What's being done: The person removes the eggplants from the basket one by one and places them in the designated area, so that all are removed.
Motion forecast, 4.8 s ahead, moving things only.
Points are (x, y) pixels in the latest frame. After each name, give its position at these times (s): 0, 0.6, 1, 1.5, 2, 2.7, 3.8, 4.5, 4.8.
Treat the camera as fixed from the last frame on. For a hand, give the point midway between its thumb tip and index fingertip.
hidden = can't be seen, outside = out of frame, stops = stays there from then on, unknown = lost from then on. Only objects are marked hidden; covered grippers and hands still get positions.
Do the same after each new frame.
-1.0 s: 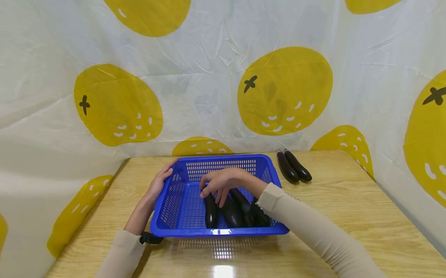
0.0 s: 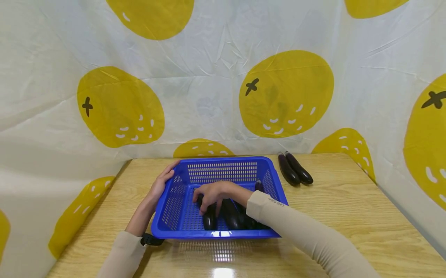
small dark eggplant: (208, 212) (207, 211) (205, 205) (208, 187) (216, 178) (234, 168) (272, 153) (287, 155) (293, 154)
right hand: (201, 211) (201, 208) (200, 203) (204, 187) (212, 178) (231, 169) (274, 149) (291, 153) (297, 152)

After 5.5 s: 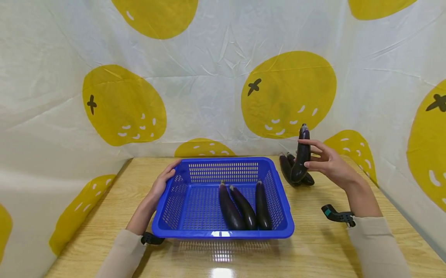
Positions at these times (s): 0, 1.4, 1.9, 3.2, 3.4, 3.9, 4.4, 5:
small dark eggplant: (303, 154) (314, 153) (318, 153) (325, 162) (324, 163) (320, 164) (316, 167) (312, 169)
right hand: (308, 152) (320, 147) (326, 147) (326, 161) (327, 162) (325, 164) (322, 169) (320, 172)

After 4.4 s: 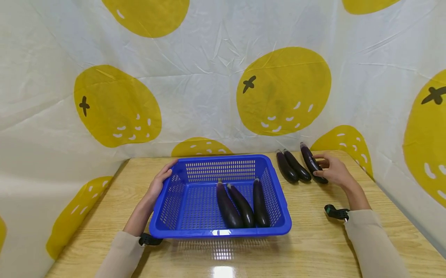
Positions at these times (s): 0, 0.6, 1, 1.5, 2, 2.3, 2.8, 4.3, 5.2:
right hand: (318, 165) (317, 168) (318, 169) (315, 167) (316, 167) (316, 167) (316, 168) (308, 147) (272, 151)

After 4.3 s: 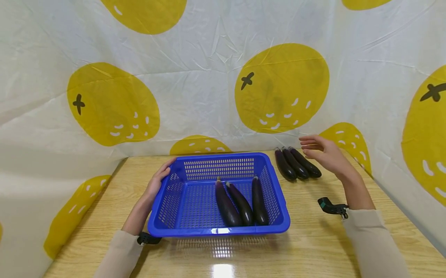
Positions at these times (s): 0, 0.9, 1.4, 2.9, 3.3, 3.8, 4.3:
right hand: (307, 145) (271, 149) (236, 155) (216, 205) stops

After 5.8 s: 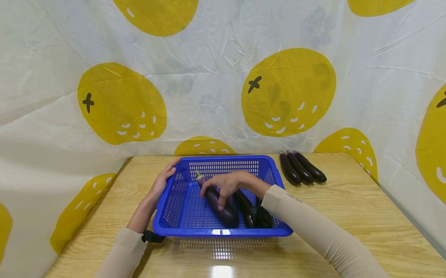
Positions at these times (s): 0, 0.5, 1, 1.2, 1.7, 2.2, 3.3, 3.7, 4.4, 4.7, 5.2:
large purple eggplant: (217, 202) (215, 193) (214, 182) (214, 179) (221, 167) (233, 159) (279, 145) (288, 146) (304, 147) (311, 145) (323, 142)
right hand: (214, 204) (210, 193) (209, 184) (210, 178) (220, 169) (233, 164) (282, 151) (292, 153) (308, 151) (314, 150) (325, 147)

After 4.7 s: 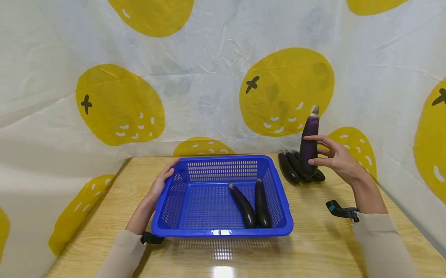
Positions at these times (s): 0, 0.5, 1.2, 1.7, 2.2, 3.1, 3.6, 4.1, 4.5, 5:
large purple eggplant: (309, 144) (321, 142) (329, 144) (333, 144) (330, 147) (328, 157) (327, 159) (328, 163) (330, 166) (330, 167)
right hand: (312, 149) (323, 147) (331, 149) (333, 149) (334, 152) (334, 164) (331, 166) (332, 171) (335, 172) (336, 173)

